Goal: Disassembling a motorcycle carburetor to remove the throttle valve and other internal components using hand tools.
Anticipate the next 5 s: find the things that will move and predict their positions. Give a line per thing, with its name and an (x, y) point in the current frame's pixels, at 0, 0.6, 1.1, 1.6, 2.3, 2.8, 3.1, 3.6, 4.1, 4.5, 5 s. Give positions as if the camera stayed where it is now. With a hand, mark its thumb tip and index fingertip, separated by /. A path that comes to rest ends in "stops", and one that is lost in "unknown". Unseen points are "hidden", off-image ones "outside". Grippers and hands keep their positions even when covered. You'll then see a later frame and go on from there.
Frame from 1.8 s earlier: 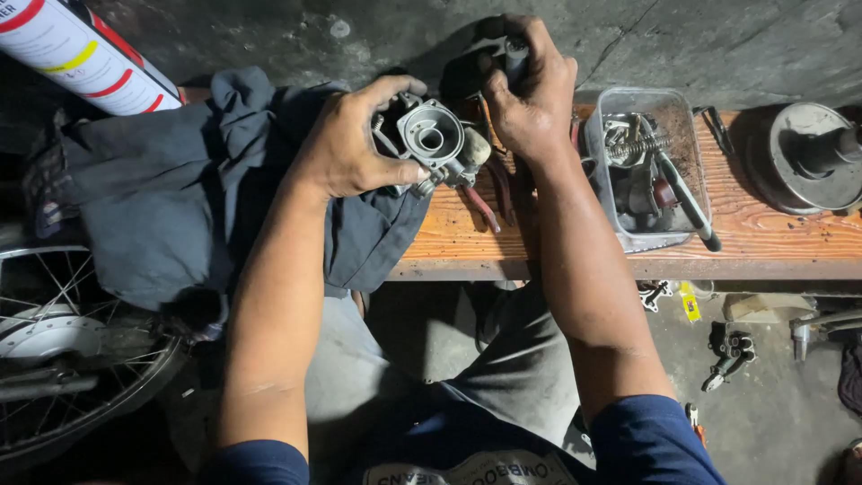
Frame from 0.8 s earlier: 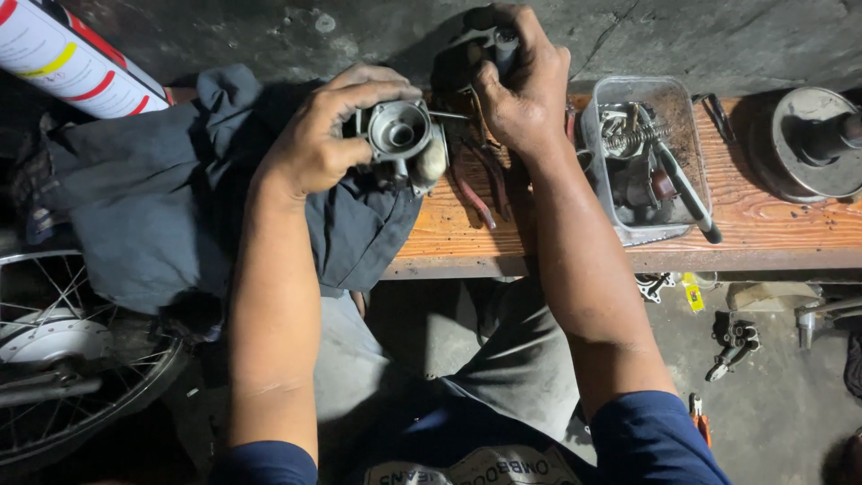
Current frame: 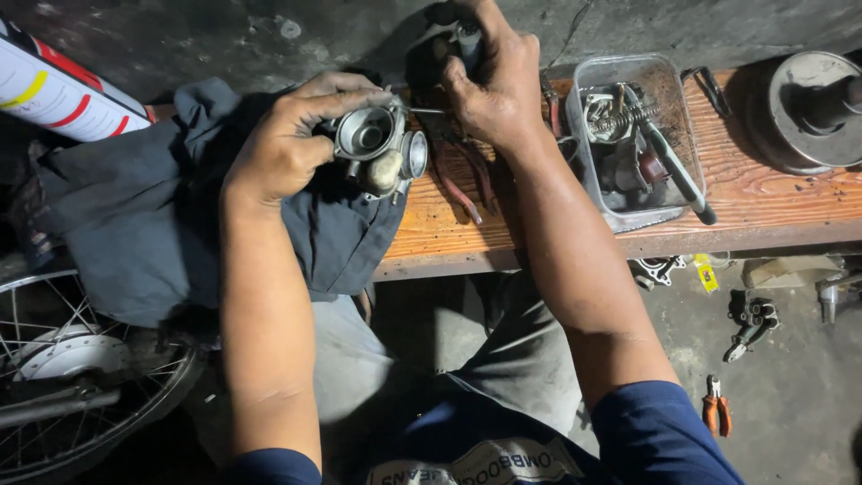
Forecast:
metal carburetor body: (377, 143) (379, 137) (380, 136) (378, 140) (375, 137) (379, 136) (381, 135) (386, 133) (393, 133) (394, 134) (400, 130)
gray-handled screwdriver: (465, 47) (467, 52) (439, 111) (435, 113) (437, 89) (438, 85) (439, 85) (448, 79) (511, 53) (544, 52) (572, 85)
left hand: (331, 150)/(384, 99) (336, 146)/(380, 87) (345, 150)/(379, 88) (383, 194)/(393, 104) (384, 175)/(373, 100) (385, 178)/(375, 99) (387, 177)/(378, 99) (395, 177)/(379, 101) (399, 177)/(381, 100) (403, 176)/(386, 96) (416, 177)/(387, 108)
right hand: (448, 52)/(442, 14) (445, 44)/(440, 33) (419, 158)/(405, 121) (395, 147)/(405, 125) (403, 107)/(410, 99) (405, 105)/(409, 95) (405, 105)/(413, 96) (421, 93)/(423, 89) (547, 53)/(499, 27) (588, 32)/(547, 24) (674, 55)/(617, 34)

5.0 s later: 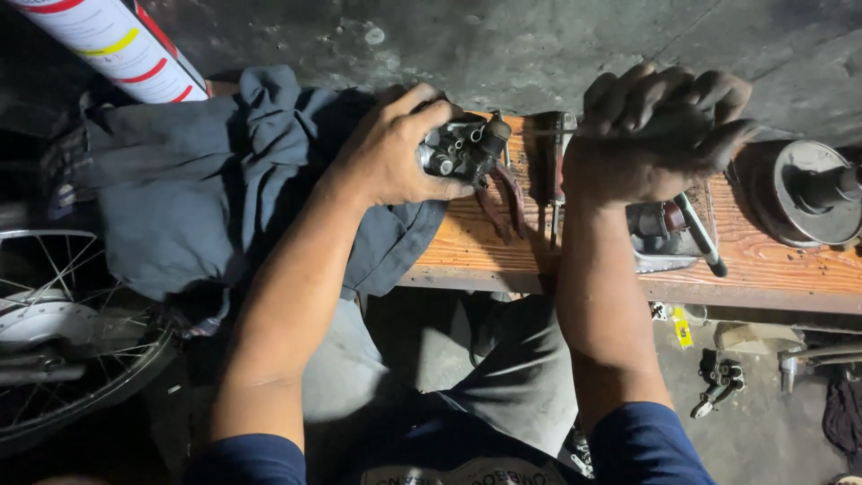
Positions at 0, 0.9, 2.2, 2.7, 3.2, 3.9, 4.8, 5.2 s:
gray-handled screwdriver: (646, 132) (617, 144) (607, 147) (597, 84) (526, 119) (527, 108) (623, 113) (613, 130)
left hand: (469, 192)/(453, 125) (482, 186)/(461, 127) (480, 185)/(461, 125) (454, 176)/(457, 116) (456, 174)/(474, 114) (486, 173)/(487, 122) (489, 177)/(489, 124) (497, 176)/(489, 126)
right hand: (744, 122)/(699, 97) (682, 128)/(632, 128) (669, 135)/(619, 135) (560, 69)/(568, 71) (479, 134)/(493, 127) (485, 125)/(500, 127) (681, 71)/(611, 88) (665, 98)/(626, 94)

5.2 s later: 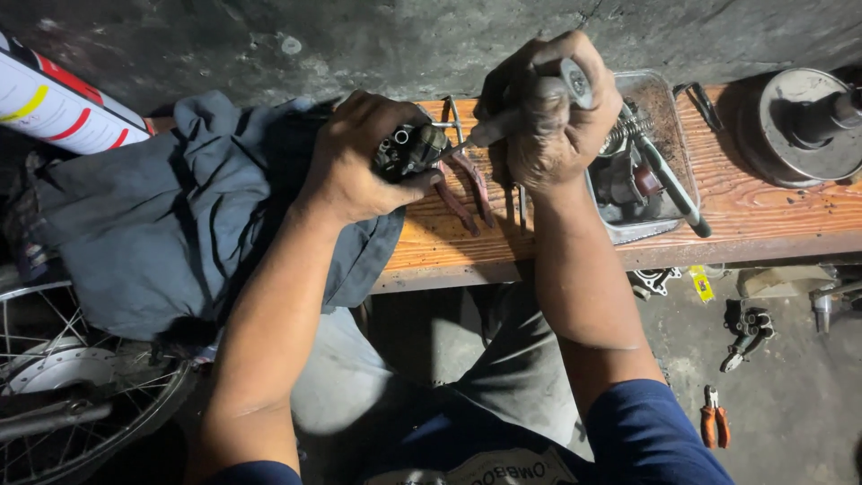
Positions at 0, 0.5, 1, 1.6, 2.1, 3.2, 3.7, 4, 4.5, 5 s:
metal carburetor body: (409, 151) (403, 156) (403, 159) (401, 161) (402, 160) (403, 162) (394, 166) (383, 168) (394, 167) (400, 163)
gray-handled screwdriver: (515, 117) (491, 101) (490, 95) (470, 106) (463, 110) (434, 116) (417, 141) (409, 164) (419, 142) (488, 132)
left hand: (439, 173)/(417, 123) (411, 179)/(410, 130) (418, 192)/(417, 137) (414, 190)/(417, 141) (416, 186)/(420, 134) (422, 189)/(423, 141) (428, 185)/(421, 143) (420, 178)/(407, 155) (429, 184)/(420, 149) (433, 186)/(421, 138)
right hand: (550, 78)/(529, 73) (474, 114)/(495, 70) (495, 104)/(510, 44) (478, 122)/(507, 41) (469, 129)/(493, 58) (433, 141)/(452, 77) (408, 178)/(408, 123) (399, 179)/(393, 145) (410, 177)/(410, 119) (499, 134)/(549, 89)

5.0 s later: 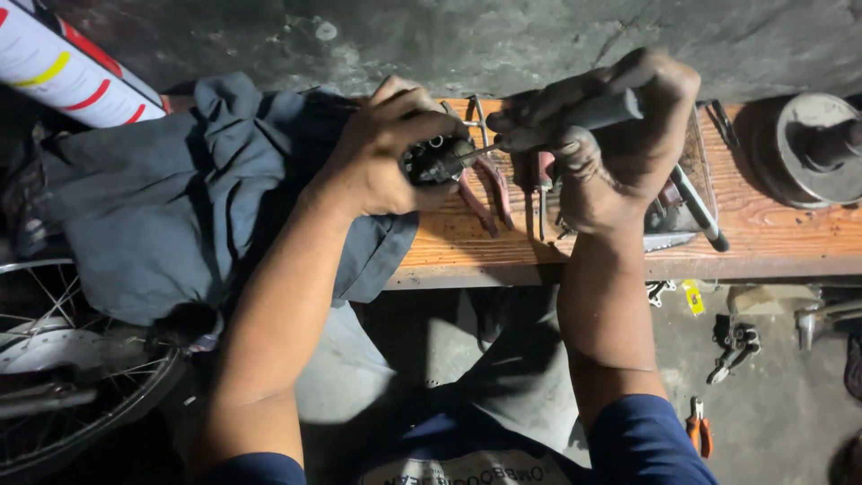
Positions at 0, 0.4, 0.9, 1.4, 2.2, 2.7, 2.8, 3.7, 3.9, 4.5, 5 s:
metal carburetor body: (434, 158) (445, 155) (448, 139) (448, 136) (433, 130) (432, 130) (430, 131) (441, 138) (433, 129) stops
gray-handled screwdriver: (552, 131) (570, 166) (581, 179) (562, 166) (551, 138) (540, 139) (537, 138) (511, 162) (543, 154) (538, 152) (535, 154)
left hand: (464, 183)/(458, 133) (485, 179)/(465, 126) (482, 175)/(462, 98) (479, 173)/(451, 102) (471, 150)/(431, 93) (469, 147)/(440, 95) (467, 149)/(438, 92) (461, 162)/(447, 89) (457, 151)/(432, 80) (470, 161)/(435, 82) (472, 165)/(435, 83)
right hand: (568, 133)/(620, 92) (577, 170)/(630, 157) (609, 192)/(649, 184) (586, 165)/(622, 160) (576, 131)/(609, 108) (555, 141)/(606, 106) (550, 138)/(604, 110) (511, 168)/(565, 126) (558, 158)/(620, 131) (553, 149)/(607, 136) (549, 154)/(606, 138)

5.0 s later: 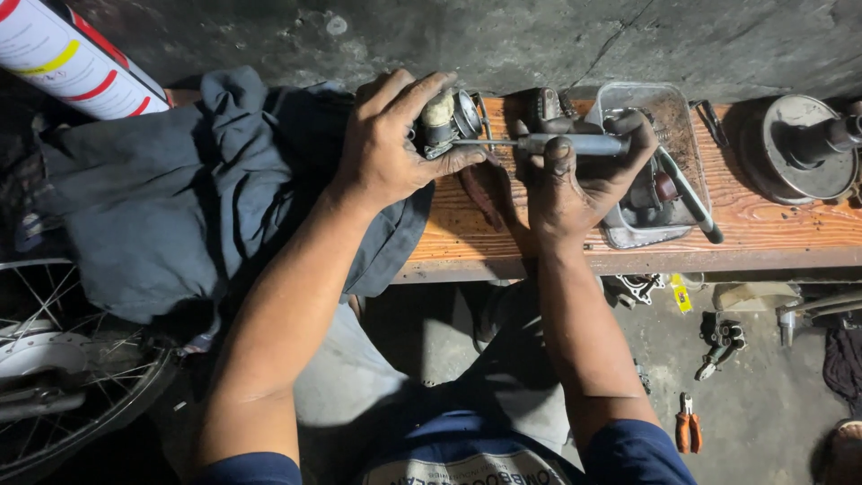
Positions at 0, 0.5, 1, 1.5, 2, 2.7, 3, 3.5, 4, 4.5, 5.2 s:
gray-handled screwdriver: (545, 144) (544, 147) (548, 149) (549, 148) (546, 148) (544, 148) (544, 150) (549, 151) (548, 159) (558, 160) (551, 154)
left hand: (484, 155)/(449, 74) (488, 153)/(453, 75) (482, 157)/(453, 72) (480, 153)/(454, 72) (481, 156)/(454, 77) (480, 152)/(452, 76) (483, 157)/(450, 80) (479, 159)/(455, 81) (478, 160)/(453, 75) (497, 168)/(456, 88) (455, 162)/(450, 76)
right hand: (560, 143)/(614, 128) (566, 136)/(613, 130) (565, 155)/(616, 135) (565, 154)/(616, 134) (559, 151)/(626, 126) (563, 148)/(623, 129) (562, 150)/(630, 123) (565, 161)/(660, 145) (551, 161)/(623, 150) (573, 161)/(630, 142) (554, 153)/(611, 143)

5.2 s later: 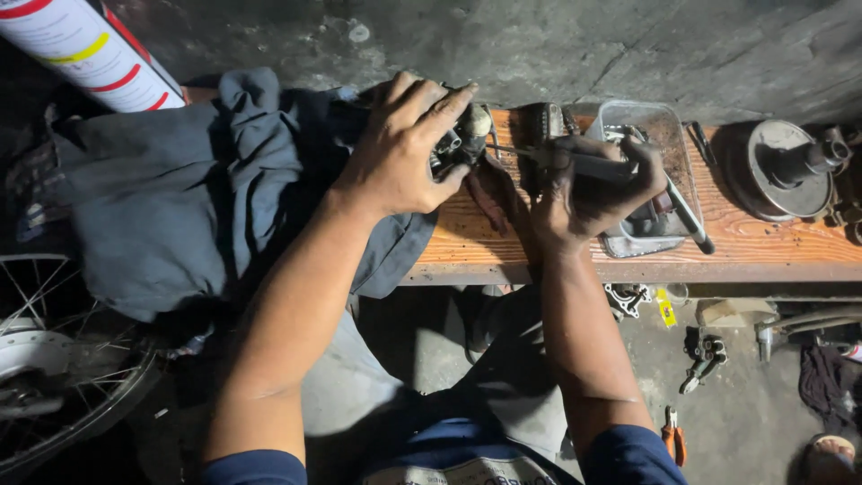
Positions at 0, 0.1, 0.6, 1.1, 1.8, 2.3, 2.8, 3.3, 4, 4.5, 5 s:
gray-handled screwdriver: (566, 160) (564, 160) (598, 171) (579, 169) (578, 168) (575, 162) (561, 161) (544, 174) (537, 196) (519, 201) (506, 206)
left hand: (467, 168)/(468, 86) (461, 158)/(459, 83) (464, 161)/(456, 81) (465, 123)/(454, 91) (459, 156)/(460, 83) (459, 144)/(447, 85) (464, 150)/(454, 90) (467, 151)/(456, 93) (468, 162)/(462, 98) (475, 160)/(466, 96) (469, 157)/(462, 93)
right hand: (568, 160)/(623, 152) (574, 156)/(630, 145) (619, 165)/(683, 170) (591, 165)/(655, 168) (594, 165)/(652, 171) (580, 158)/(634, 164) (562, 157)/(613, 157) (516, 165)/(551, 166) (489, 195)/(499, 169) (485, 196)/(505, 182) (512, 199)/(491, 163)

